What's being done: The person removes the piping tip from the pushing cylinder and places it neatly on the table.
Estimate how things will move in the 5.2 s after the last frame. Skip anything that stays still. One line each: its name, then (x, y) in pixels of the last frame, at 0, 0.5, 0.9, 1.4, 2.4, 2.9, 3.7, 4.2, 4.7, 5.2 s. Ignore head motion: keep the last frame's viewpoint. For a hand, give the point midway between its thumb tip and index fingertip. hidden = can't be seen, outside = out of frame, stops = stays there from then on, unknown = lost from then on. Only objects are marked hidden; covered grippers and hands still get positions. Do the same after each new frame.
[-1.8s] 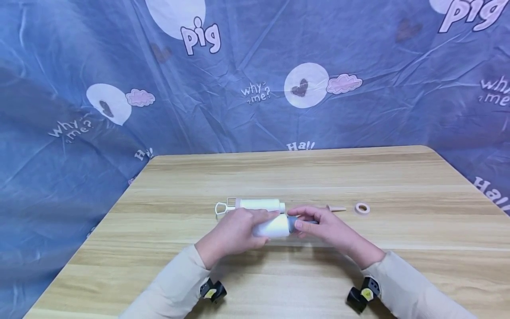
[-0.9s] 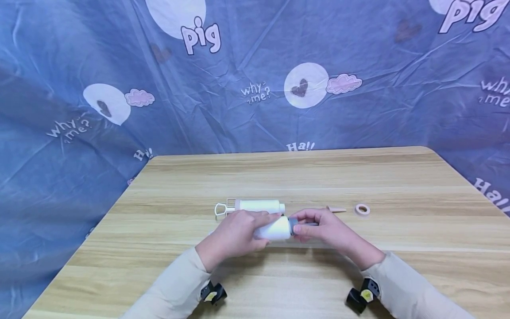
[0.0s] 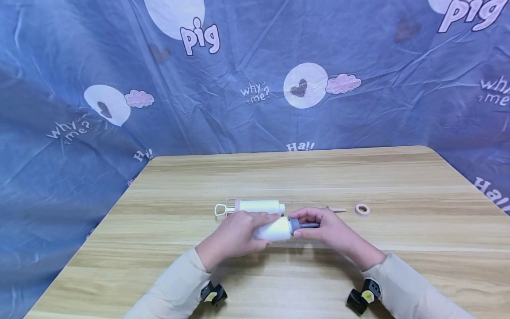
white pushing cylinder with gray end cap: (266, 231) (266, 231) (266, 233) (266, 234) (265, 238) (265, 241) (265, 242) (266, 241) (266, 242) (270, 243)

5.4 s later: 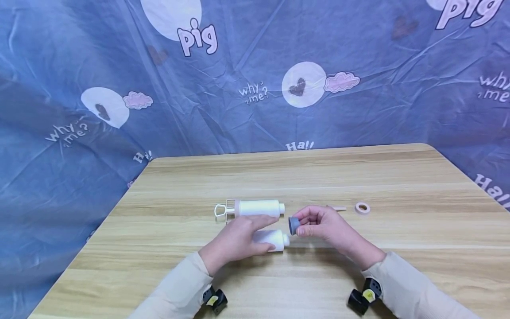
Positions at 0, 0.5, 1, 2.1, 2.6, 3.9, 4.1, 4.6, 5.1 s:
gray screw collar ring: (294, 225) (293, 222) (291, 223) (282, 219) (282, 220) (287, 228) stops
gray long piping tip: hidden hidden hidden (294, 217) (294, 218) (278, 230) stops
left hand: (282, 235) (293, 227) (297, 227) (289, 221) (288, 222) (292, 230) stops
right hand: (300, 228) (299, 226) (297, 226) (305, 223) (307, 219) (300, 232) (300, 232) (296, 225) (294, 227)

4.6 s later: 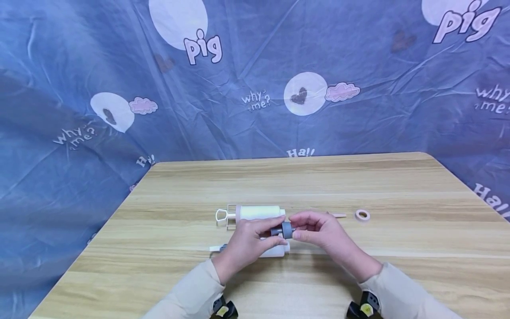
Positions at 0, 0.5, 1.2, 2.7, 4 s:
gray screw collar ring: (287, 230) (289, 231) (297, 228) (362, 233) hidden
gray long piping tip: (278, 231) (280, 232) (284, 230) (331, 240) hidden
left hand: (292, 232) (295, 233) (296, 231) (341, 243) unknown
right hand: (297, 229) (296, 231) (304, 228) (367, 230) unknown

